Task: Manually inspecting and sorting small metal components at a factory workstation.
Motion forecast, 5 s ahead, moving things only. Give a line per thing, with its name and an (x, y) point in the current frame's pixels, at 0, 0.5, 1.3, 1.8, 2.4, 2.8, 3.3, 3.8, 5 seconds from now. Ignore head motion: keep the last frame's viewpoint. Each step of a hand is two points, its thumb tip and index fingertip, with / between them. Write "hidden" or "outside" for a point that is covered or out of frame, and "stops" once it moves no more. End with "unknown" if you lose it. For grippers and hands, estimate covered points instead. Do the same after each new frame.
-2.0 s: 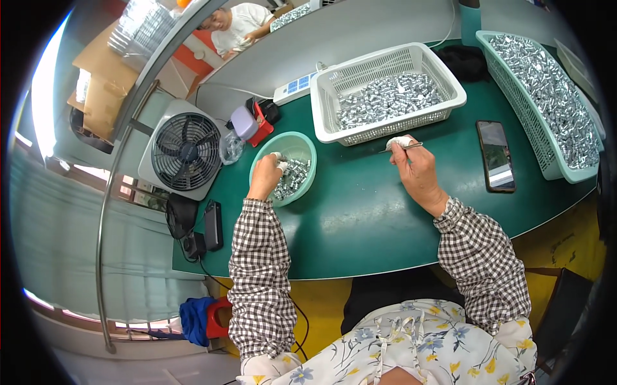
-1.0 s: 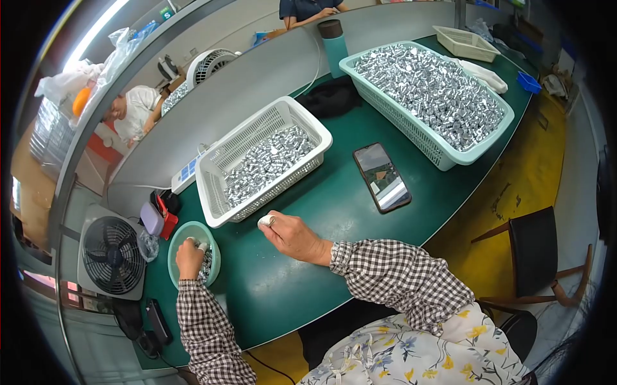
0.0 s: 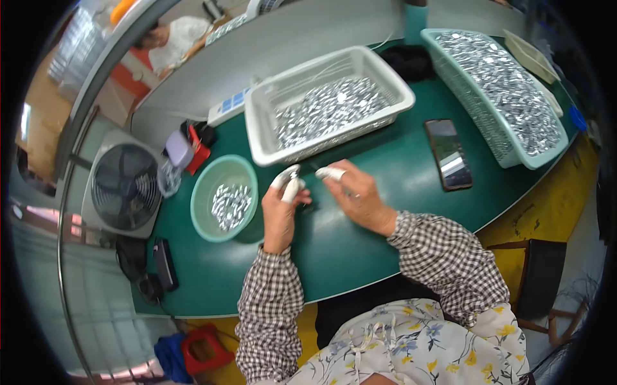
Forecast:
thin metal needle file: (335, 180) (335, 195) (330, 199) (320, 205) (306, 211) (324, 189) (303, 207) (314, 201) (312, 188)
small silver metal component: (295, 175) (300, 182) (301, 184) (289, 192) (292, 193) (293, 190) (291, 192) (295, 189) (287, 188)
left hand: (296, 183)/(296, 171) (304, 189)/(304, 174) (304, 190)/(306, 175) (280, 188)/(297, 189) (286, 188)/(301, 192) (279, 189)/(297, 182) (277, 186)/(298, 189) (283, 188)/(304, 187) (278, 188)/(300, 182)
right hand: (327, 185)/(323, 177) (327, 192)/(323, 188) (324, 194)/(318, 191) (316, 200)/(308, 195) (303, 218)/(313, 218) (315, 186)/(309, 204) (309, 212)/(316, 211) (304, 208)/(306, 216) (301, 194)/(301, 209)

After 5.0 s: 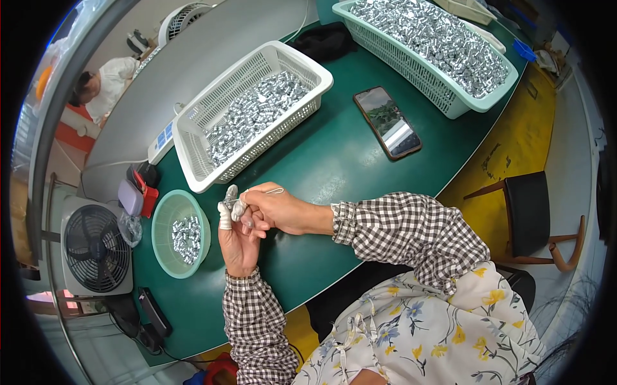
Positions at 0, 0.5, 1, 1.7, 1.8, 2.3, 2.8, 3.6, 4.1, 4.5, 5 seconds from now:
thin metal needle file: (253, 196) (245, 213) (253, 202) (259, 210) (258, 210) (251, 216) (256, 214) (246, 216) (259, 198) (247, 213) (264, 203)
small silver metal component: (229, 204) (237, 206) (234, 202) (240, 200) (238, 200) (235, 204) (245, 203) (235, 206) (237, 200) stops
left hand: (220, 207)/(240, 194) (224, 203)/(244, 200) (227, 204)/(245, 198) (230, 203)/(246, 193) (229, 203)/(247, 193) (225, 205)/(241, 198) (233, 202)/(248, 199) stops
right hand: (243, 206)/(248, 221) (261, 223)/(265, 218) (245, 203)/(251, 222) (257, 217)/(264, 214) (257, 215)/(264, 212) (253, 221)/(260, 218) (256, 219)/(263, 214) (258, 225)/(265, 221) (248, 203)/(256, 218) (256, 216)/(265, 217) (253, 207)/(259, 221)

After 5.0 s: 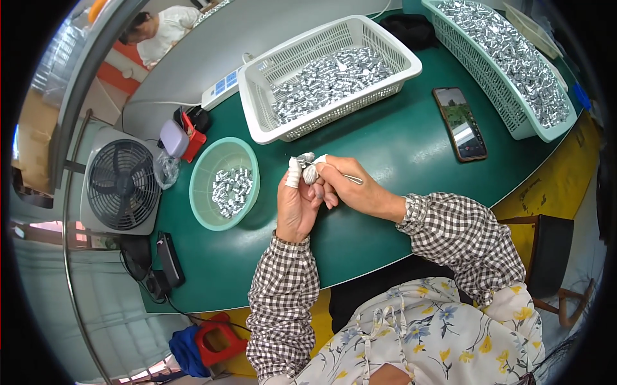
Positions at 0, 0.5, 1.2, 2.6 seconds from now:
thin metal needle file: (331, 170) (313, 172) (305, 189) (302, 195)
small silver metal component: (303, 163) (305, 161) (292, 170) (291, 172)
left hand: (292, 162)/(312, 159) (292, 160)/(310, 157) (281, 166)/(295, 163) (283, 169)/(296, 168)
right hand: (319, 171)/(320, 187) (318, 190)/(326, 186) (396, 181)/(402, 154) (496, 103)/(487, 93)

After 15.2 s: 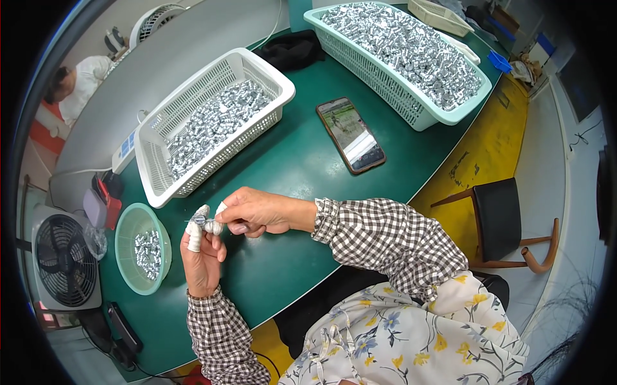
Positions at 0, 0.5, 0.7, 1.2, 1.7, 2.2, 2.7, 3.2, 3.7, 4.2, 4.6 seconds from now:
thin metal needle file: (216, 221) (212, 225) (211, 223) (208, 225) (203, 225) (204, 226) (208, 225) (207, 222) (207, 221) (206, 222) (206, 227)
right hand: (217, 220)/(224, 231) (220, 229)/(229, 230) (214, 228)/(223, 229) (211, 234)/(220, 231) (205, 223)/(212, 236) (204, 223)/(212, 238) (214, 229)/(221, 228) (211, 227)/(215, 234) (212, 230)/(218, 234) (207, 231)/(215, 234) (219, 240)/(223, 234)

